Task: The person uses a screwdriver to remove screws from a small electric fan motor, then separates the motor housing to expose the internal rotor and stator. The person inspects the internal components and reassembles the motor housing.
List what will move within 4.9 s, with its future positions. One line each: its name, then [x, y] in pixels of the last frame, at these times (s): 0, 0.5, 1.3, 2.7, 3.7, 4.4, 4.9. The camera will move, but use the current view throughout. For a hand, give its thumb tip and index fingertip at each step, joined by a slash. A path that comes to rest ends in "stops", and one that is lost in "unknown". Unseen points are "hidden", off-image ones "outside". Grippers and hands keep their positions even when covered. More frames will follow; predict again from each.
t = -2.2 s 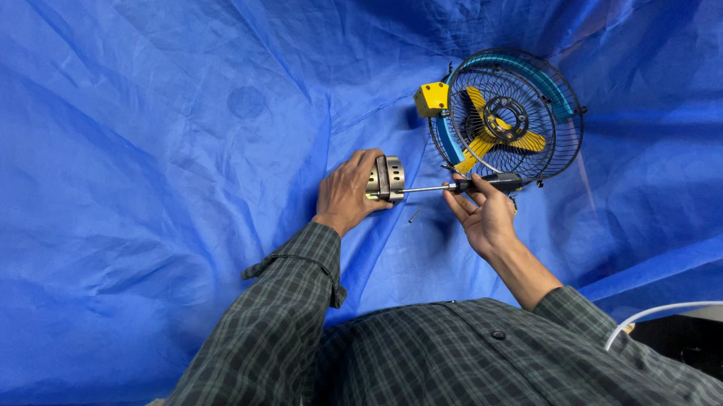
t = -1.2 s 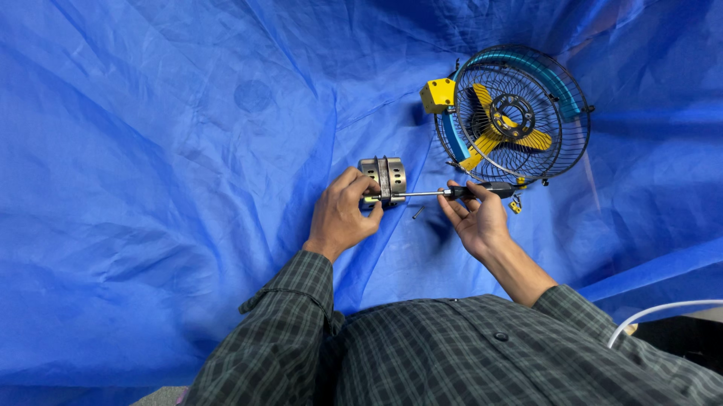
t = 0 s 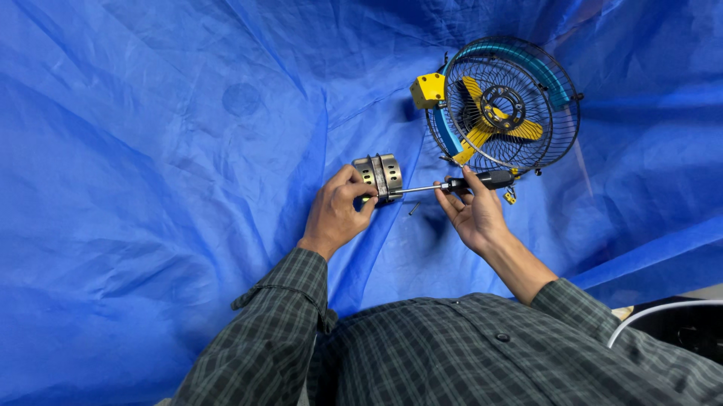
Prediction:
black-handled screwdriver: [455, 185] [447, 182] [456, 182] [454, 190] [453, 187] [454, 194] [496, 171]
left hand: [374, 201]/[371, 192] [369, 198]/[370, 171] [380, 200]/[378, 168] [381, 203]/[377, 172] [379, 204]/[373, 173] [380, 204]/[374, 172] [376, 201]/[371, 191]
right hand: [465, 171]/[465, 176] [455, 174]/[460, 179] [468, 170]/[468, 173] [480, 181]/[483, 179] [485, 170]/[484, 178] [482, 174]/[474, 172] [528, 119]/[525, 133]

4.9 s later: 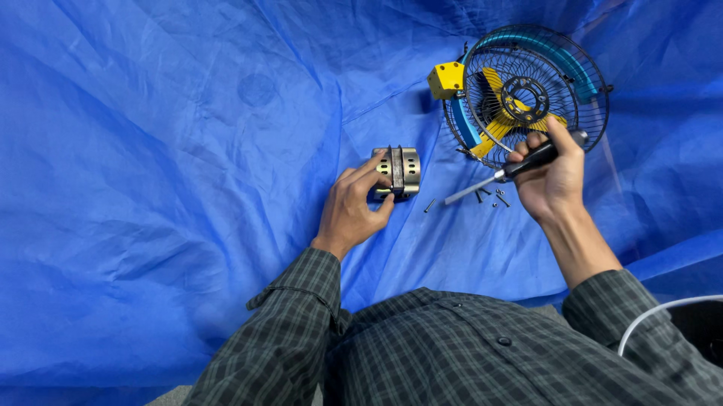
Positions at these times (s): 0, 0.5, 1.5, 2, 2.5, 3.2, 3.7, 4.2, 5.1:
black-handled screwdriver: [515, 169] [436, 183] [437, 186] [438, 188] [434, 189] stops
left hand: [390, 197]/[385, 187] [390, 193]/[387, 186] [388, 187]/[384, 172] [390, 196]/[388, 175] [392, 190]/[390, 180] [390, 182]/[386, 177] [391, 192]/[388, 184] [389, 190]/[384, 189] [390, 188]/[381, 189]
right hand: [552, 116]/[548, 130] [404, 192]/[410, 187] [406, 191]/[409, 189] [405, 191]/[410, 190] [399, 196]/[410, 190] stops

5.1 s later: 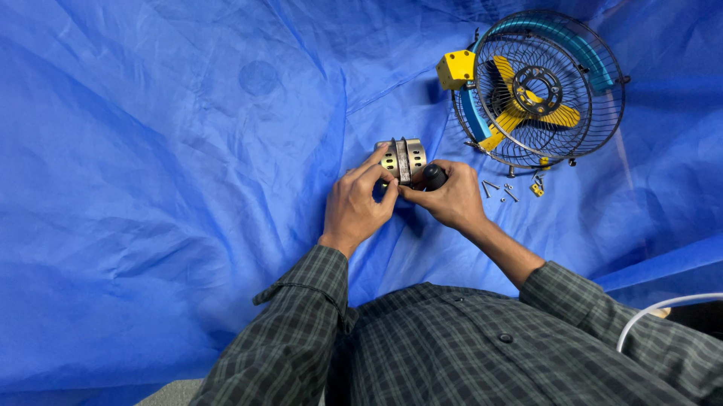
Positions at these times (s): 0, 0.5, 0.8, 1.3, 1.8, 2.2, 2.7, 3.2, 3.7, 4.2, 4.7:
black-handled screwdriver: [437, 179] [439, 177] [437, 178] [438, 178] [490, 162] [485, 170] [484, 172] [483, 174] [486, 166] [484, 169] [473, 160]
right hand: [403, 190]/[417, 183] [403, 188]/[418, 181] [404, 188]/[417, 181] [403, 190]/[416, 184] [545, 130]/[545, 127] [544, 152]/[535, 155] [543, 156]/[536, 158] [538, 149]/[531, 160] [538, 137]/[533, 153] [537, 149]/[540, 142] [437, 156]/[441, 154]

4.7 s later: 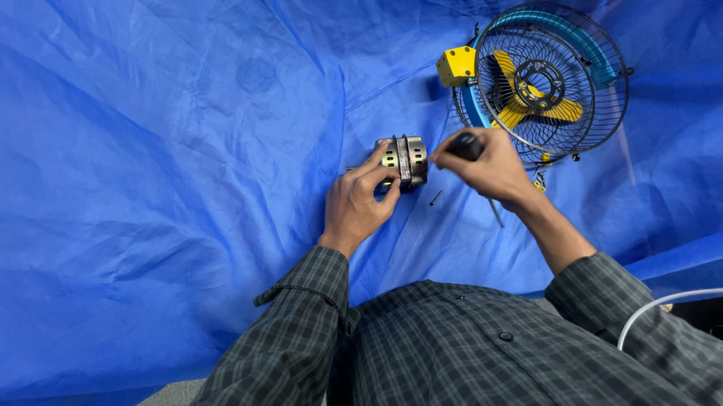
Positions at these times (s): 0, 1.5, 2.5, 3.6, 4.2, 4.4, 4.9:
black-handled screwdriver: [473, 159] [434, 170] [492, 164] [487, 166] [481, 173] [483, 174] [481, 181]
left hand: [397, 182]/[393, 179] [394, 182]/[389, 182] [393, 187]/[390, 181] [394, 185]/[392, 183] [400, 188]/[395, 164] stops
right hand: [437, 156]/[442, 154] [408, 182]/[427, 185] [550, 146]/[549, 144] [542, 147]/[538, 145] [523, 156]/[523, 159] [521, 148]/[517, 162] [520, 164]/[516, 164]

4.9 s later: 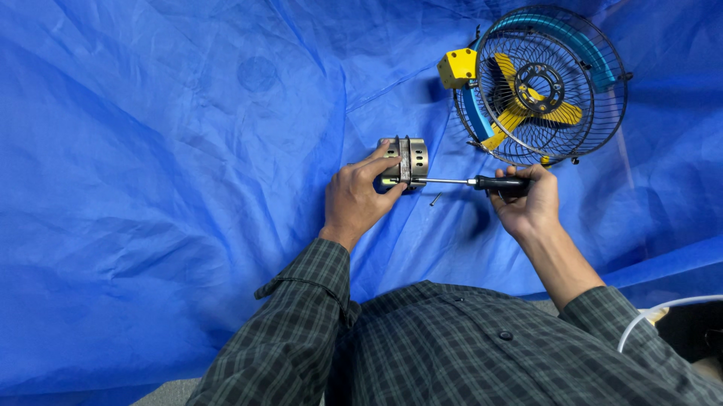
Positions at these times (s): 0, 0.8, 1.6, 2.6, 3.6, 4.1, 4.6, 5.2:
black-handled screwdriver: [481, 183] [479, 173] [481, 178] [482, 155] [434, 174] stops
left hand: [402, 185]/[397, 161] [401, 184]/[395, 162] [402, 184]/[397, 162] [404, 186]/[392, 168] [395, 187]/[391, 184] stops
right hand: [520, 166]/[516, 166] [534, 161]/[529, 166] [537, 160]/[537, 164] [444, 161]/[446, 151] [412, 185]/[419, 182] stops

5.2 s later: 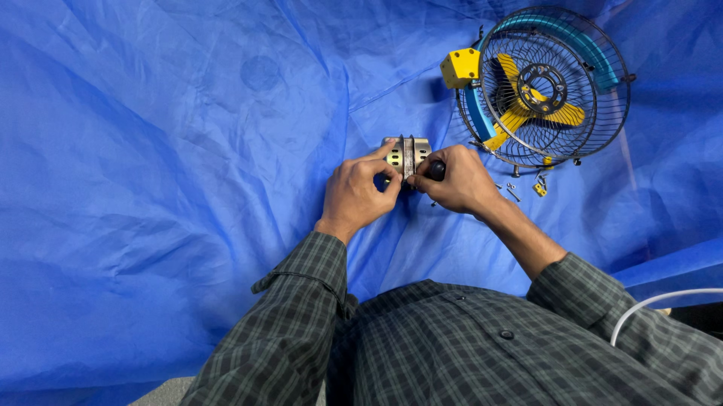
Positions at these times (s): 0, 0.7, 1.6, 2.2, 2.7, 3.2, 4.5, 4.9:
black-handled screwdriver: [437, 170] [449, 165] [500, 171] [493, 177] [490, 171] [491, 172] [490, 167] [489, 174]
right hand: [415, 181]/[422, 179] [420, 174]/[429, 169] [577, 141]/[566, 159] [561, 157]/[552, 168] [530, 159]/[534, 159] [543, 152]/[537, 160] [542, 150]/[539, 157] [540, 155]/[542, 157]

